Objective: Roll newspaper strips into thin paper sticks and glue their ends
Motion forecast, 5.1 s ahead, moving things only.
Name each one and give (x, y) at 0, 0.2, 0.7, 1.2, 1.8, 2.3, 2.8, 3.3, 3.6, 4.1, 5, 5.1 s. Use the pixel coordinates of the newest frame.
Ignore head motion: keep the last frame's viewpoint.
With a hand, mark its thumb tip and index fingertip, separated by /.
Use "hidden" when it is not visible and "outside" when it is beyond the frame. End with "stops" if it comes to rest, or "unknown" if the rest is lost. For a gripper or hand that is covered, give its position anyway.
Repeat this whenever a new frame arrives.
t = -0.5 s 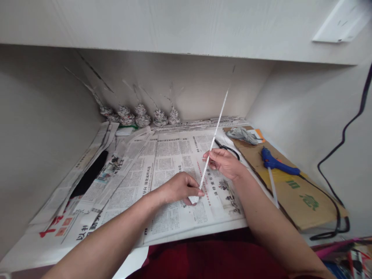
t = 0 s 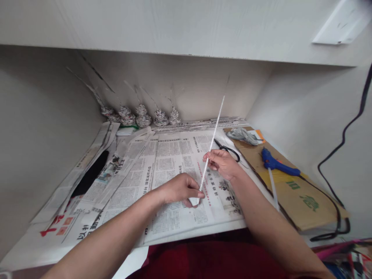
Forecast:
thin rolled newspaper stick: (214, 136) (214, 135) (214, 135) (214, 133) (213, 135) (213, 135) (207, 136) (207, 135) (204, 131) (203, 127) (208, 128) (212, 126)
left hand: (206, 197)/(204, 201) (206, 198)/(203, 201) (207, 199)/(204, 202) (206, 199)/(204, 203) (204, 202)/(204, 202) (206, 193)/(204, 199) (204, 189)/(202, 194) (202, 188)/(198, 194) (202, 185)/(200, 191) (201, 183)/(198, 190) (202, 186)/(199, 191) (202, 186)/(199, 191)
right hand: (207, 154)/(205, 159) (207, 153)/(207, 158) (209, 152)/(206, 156) (209, 152)/(205, 156) (207, 151)/(207, 157) (208, 149)/(206, 155) (243, 133)/(245, 132) (240, 134)/(245, 131) (210, 138)/(208, 142) (199, 152)/(193, 154) (201, 154)/(196, 155) (201, 154)/(198, 156)

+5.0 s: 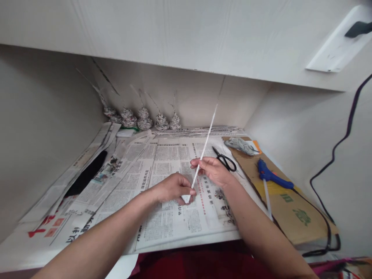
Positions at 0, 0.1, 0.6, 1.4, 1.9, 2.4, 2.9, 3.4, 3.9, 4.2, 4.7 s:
thin rolled newspaper stick: (208, 136) (211, 135) (212, 136) (215, 134) (222, 133) (234, 151) (236, 174) (208, 192) (203, 204) (204, 196) (203, 203)
left hand: (198, 194)/(195, 199) (198, 194)/(195, 199) (196, 191)/(193, 197) (195, 191)/(192, 193) (192, 186)/(191, 185) (180, 158)/(178, 158) (160, 145)/(161, 146) (160, 146)/(162, 148) (162, 147)/(164, 150) stops
right hand: (199, 162)/(194, 162) (199, 161)/(196, 163) (200, 161)/(196, 162) (200, 161)/(196, 162) (204, 157)/(200, 158) (203, 155)/(199, 154) (180, 177)/(174, 169) (212, 197)/(211, 205) (210, 205)/(208, 217) (210, 208)/(209, 214) (209, 209)/(209, 218)

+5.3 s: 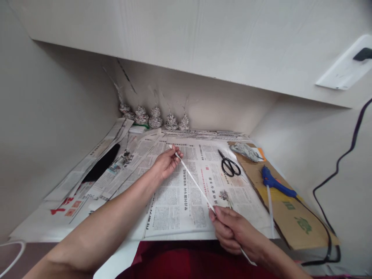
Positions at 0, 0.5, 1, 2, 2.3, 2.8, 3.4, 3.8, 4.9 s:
thin rolled newspaper stick: (208, 203) (207, 200) (207, 199) (207, 201) (212, 200) (213, 196) (212, 201) (210, 198) (209, 198)
left hand: (174, 146)/(177, 148) (176, 147)/(179, 150) (177, 148)/(180, 150) (178, 149)/(182, 152) (176, 147)/(180, 150) (175, 147)/(180, 148) (172, 145)/(175, 147) (172, 146)/(177, 148) (181, 151)/(185, 153)
right hand: (216, 207)/(212, 220) (211, 200)/(209, 212) (210, 198)/(207, 212) (212, 202)/(211, 217) (219, 213)/(220, 223) (219, 205)/(219, 213) (221, 213)/(220, 227) (216, 207)/(211, 213) (204, 191)/(203, 200)

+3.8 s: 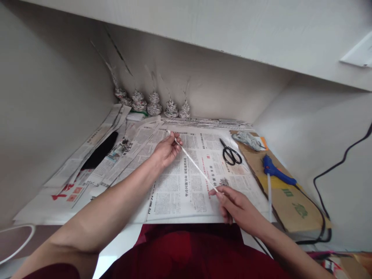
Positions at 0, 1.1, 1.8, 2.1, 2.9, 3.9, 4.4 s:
left hand: (173, 133)/(178, 136) (181, 138)/(186, 140) (190, 144)/(194, 147) stops
right hand: (217, 193)/(212, 199) (206, 179)/(204, 187) (206, 171)/(206, 183) (203, 174)/(206, 181) (204, 171)/(203, 182) (203, 167)/(201, 177) (200, 168)/(201, 176)

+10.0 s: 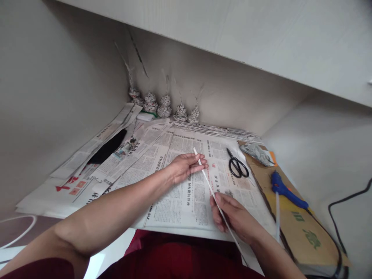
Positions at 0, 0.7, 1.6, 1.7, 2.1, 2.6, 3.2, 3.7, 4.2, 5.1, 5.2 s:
thin rolled newspaper stick: (216, 201) (217, 202) (217, 200) (215, 200) (213, 201) (214, 203) (224, 211) (241, 218) (237, 213) (240, 216) (240, 217)
blue hot glue gun: (283, 190) (283, 190) (283, 190) (283, 190) (283, 190) (283, 190) (283, 190) (283, 190) (283, 190) (292, 189) (283, 193)
left hand: (200, 157)/(203, 157) (200, 156)/(203, 157) (201, 158)/(205, 157) (202, 160)/(206, 157) (202, 162)/(205, 159) (206, 166)/(208, 162) (217, 170)/(216, 167) (234, 173)/(232, 171) (230, 173)/(228, 171) (231, 175)/(226, 171) (232, 175)/(227, 171)
right hand: (216, 193)/(214, 205) (209, 179)/(208, 190) (208, 173)/(206, 184) (208, 173)/(204, 183) (205, 160)/(206, 157) (202, 159)/(204, 158) (215, 161)/(216, 166) (233, 165)/(233, 170) (230, 165)/(229, 169) (287, 197)/(281, 191) (280, 204)/(270, 194)

